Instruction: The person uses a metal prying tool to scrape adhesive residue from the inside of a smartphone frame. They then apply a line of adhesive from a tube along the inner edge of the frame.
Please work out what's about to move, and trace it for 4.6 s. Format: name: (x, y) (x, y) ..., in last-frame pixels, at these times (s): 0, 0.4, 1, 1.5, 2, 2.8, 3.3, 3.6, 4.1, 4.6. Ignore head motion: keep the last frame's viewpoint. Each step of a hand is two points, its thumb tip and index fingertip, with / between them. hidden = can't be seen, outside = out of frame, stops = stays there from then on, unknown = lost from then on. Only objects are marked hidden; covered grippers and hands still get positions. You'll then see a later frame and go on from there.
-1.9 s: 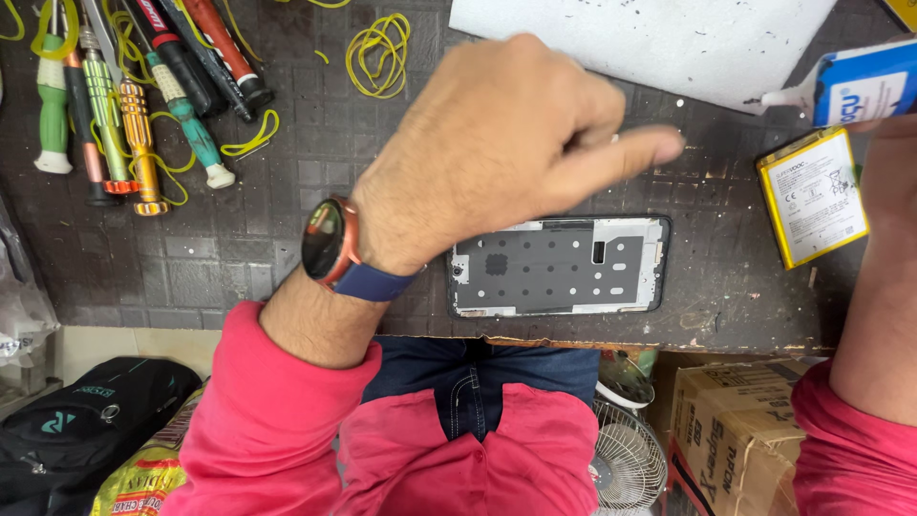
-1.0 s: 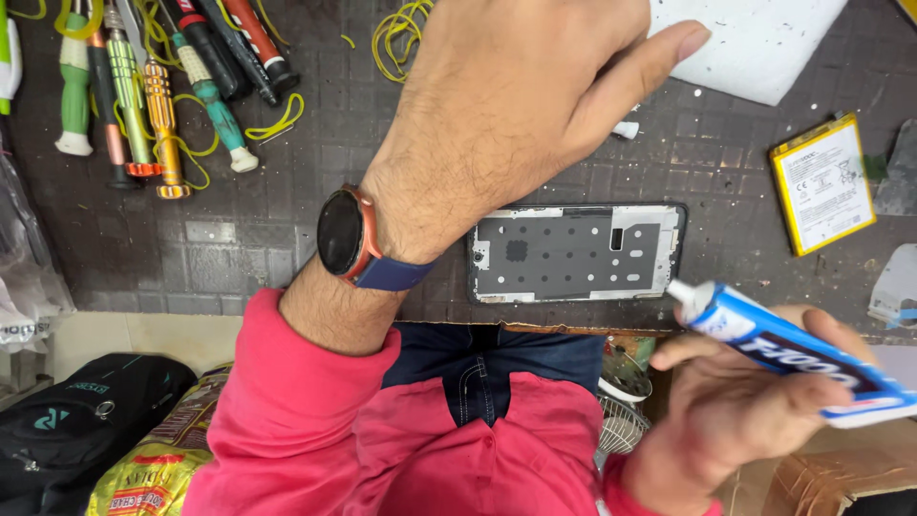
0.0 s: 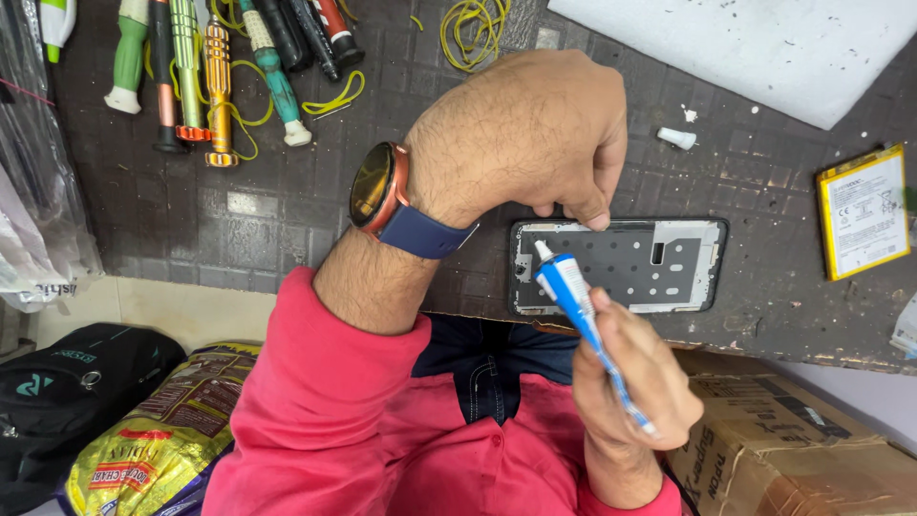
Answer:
blue and white T-7000 glue tube: (587, 327) (565, 335) (566, 332) (576, 331) (584, 332) (602, 335) (611, 334) (617, 334) (630, 336) (648, 336)
right hand: (597, 320)/(610, 308) (566, 321)/(571, 319) (562, 321)/(571, 319) (578, 315)/(582, 313) (586, 318)/(592, 315) (606, 321)/(612, 318) (619, 319)/(624, 319) (627, 319)/(630, 318) (641, 321)/(646, 318) (655, 326)/(668, 319)

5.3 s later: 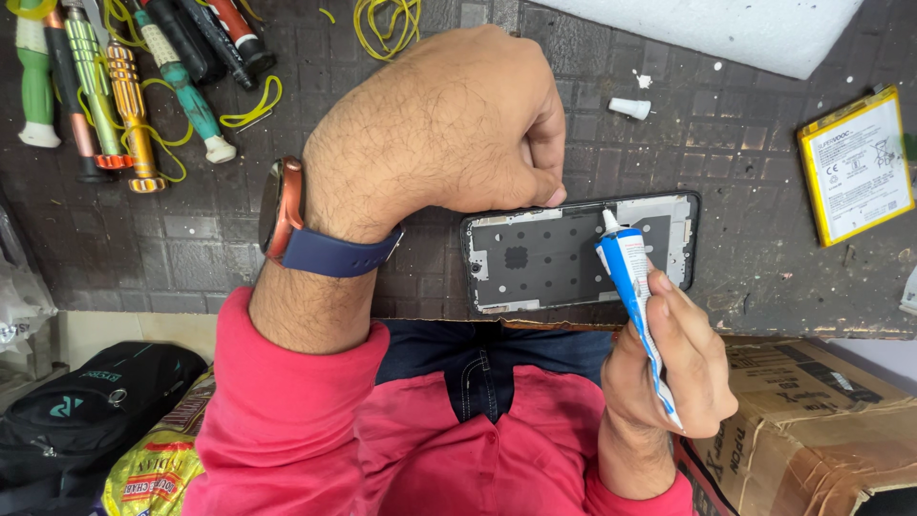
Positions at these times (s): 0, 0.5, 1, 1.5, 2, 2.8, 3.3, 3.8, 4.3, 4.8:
blue and white T-7000 glue tube: (636, 311) (657, 307) (667, 307) (678, 307) (688, 305) (703, 303) (714, 303) (725, 302) (731, 302) (744, 302)
right hand: (643, 299)/(660, 291) (666, 303)/(683, 291) (683, 299)/(697, 289) (692, 303)/(709, 292) (695, 304)/(719, 291) (714, 304)/(733, 290) (724, 305)/(748, 291) (736, 309)/(758, 292) (754, 313)/(765, 288) (767, 321)/(777, 288)

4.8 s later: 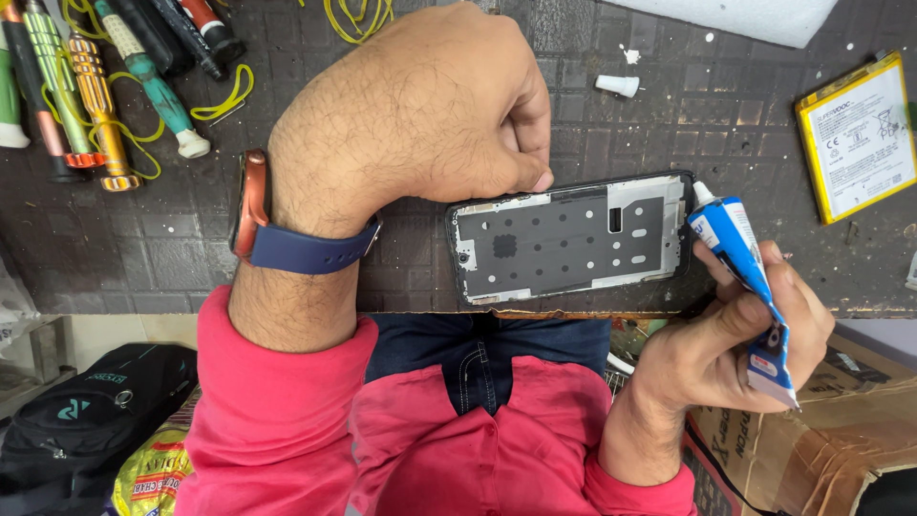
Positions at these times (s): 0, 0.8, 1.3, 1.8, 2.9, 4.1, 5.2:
blue and white T-7000 glue tube: (745, 281) (807, 305) (611, 300) (575, 299) (575, 305) (600, 310) (622, 303)
left hand: (531, 179)/(521, 157) (534, 179)/(520, 156) (521, 177)/(506, 152) (521, 170)/(503, 145) (514, 175)/(498, 149) (521, 169)/(503, 142) (522, 175)/(505, 153)
right hand: (770, 300)/(781, 265) (833, 324)/(845, 297) (606, 302)/(611, 277) (567, 294)/(573, 271) (564, 299)/(571, 275) (597, 305)/(596, 278) (622, 301)/(622, 270)

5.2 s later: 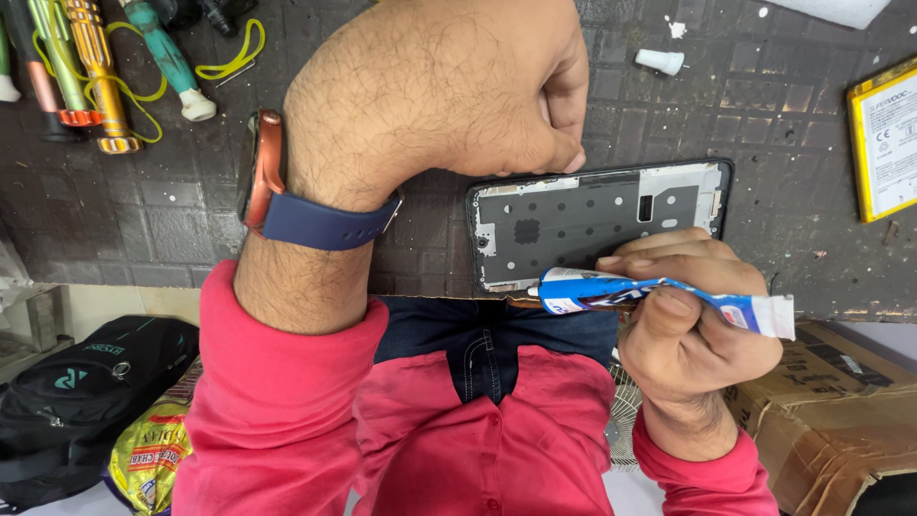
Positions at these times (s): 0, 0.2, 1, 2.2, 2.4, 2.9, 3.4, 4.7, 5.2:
blue and white T-7000 glue tube: (662, 297) (666, 296) (650, 303) (675, 267) (734, 245) (724, 259) (733, 241) (757, 234) (770, 226)
smartphone frame: (598, 228) (597, 226) (578, 254) (647, 219) stops
left hand: (559, 155)/(542, 131) (560, 155)/(542, 130) (552, 185)/(536, 172) (811, 243)/(717, 180) (704, 376)/(637, 356) (542, 315)/(521, 321) (528, 302)/(511, 307) (740, 499)/(686, 429) (577, 310)/(529, 119)
right hand: (666, 294)/(661, 262) (669, 291)/(667, 260) (664, 288)/(640, 273) (702, 269)/(694, 247) (727, 248)/(707, 240) (774, 263)/(755, 245) (776, 246)/(755, 228) (801, 233)/(765, 219) (800, 216)/(768, 206)

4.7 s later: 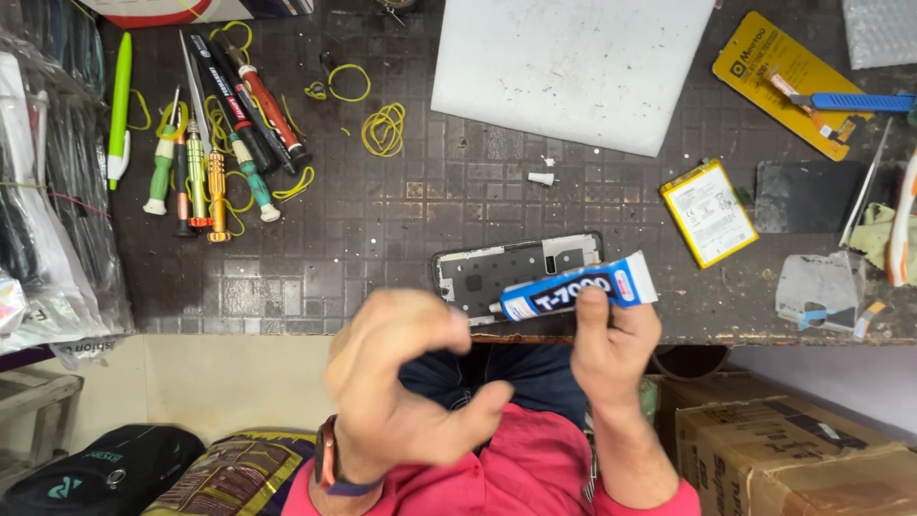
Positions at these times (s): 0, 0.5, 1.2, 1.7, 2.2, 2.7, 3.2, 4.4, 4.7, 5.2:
blue and white T-7000 glue tube: (576, 291) (592, 288) (593, 294) (603, 298) (639, 344) (621, 355) (614, 356) (634, 351) (639, 349) (648, 348)
left hand: (505, 382)/(448, 325) (475, 339)/(431, 236) (475, 336)/(441, 248) (472, 336)/(440, 248) (475, 329)/(438, 252) stops
right hand: (592, 287)/(583, 283) (600, 280)/(593, 278) (599, 285)/(592, 280) (609, 291)/(599, 286) (643, 353)/(648, 334) (627, 367)/(632, 351) (619, 365)/(626, 351) (637, 357)/(644, 348) (642, 355)/(650, 346) (652, 349)/(658, 343)

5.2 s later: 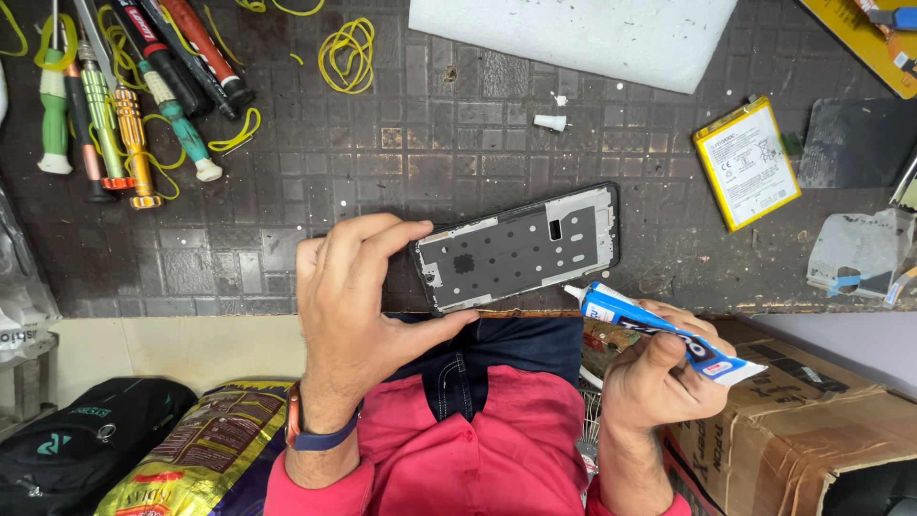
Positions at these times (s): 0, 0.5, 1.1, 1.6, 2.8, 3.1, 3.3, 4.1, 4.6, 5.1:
blue and white T-7000 glue tube: (665, 331) (678, 330) (691, 327) (704, 327) (727, 323) (732, 316) (742, 296) (726, 221) (717, 225) (713, 227)
smartphone frame: (516, 248) (515, 249) (515, 249) hidden hidden (505, 257) (496, 265) (487, 254) stops
right hand: (672, 337)/(675, 323) (683, 335)/(687, 319) (695, 329)/(690, 314) (709, 330)/(697, 312) (733, 330)/(724, 312) (744, 323)/(729, 303) (755, 300)/(752, 279) (741, 219)/(742, 205) (729, 218)/(733, 208) (725, 222)/(731, 212)

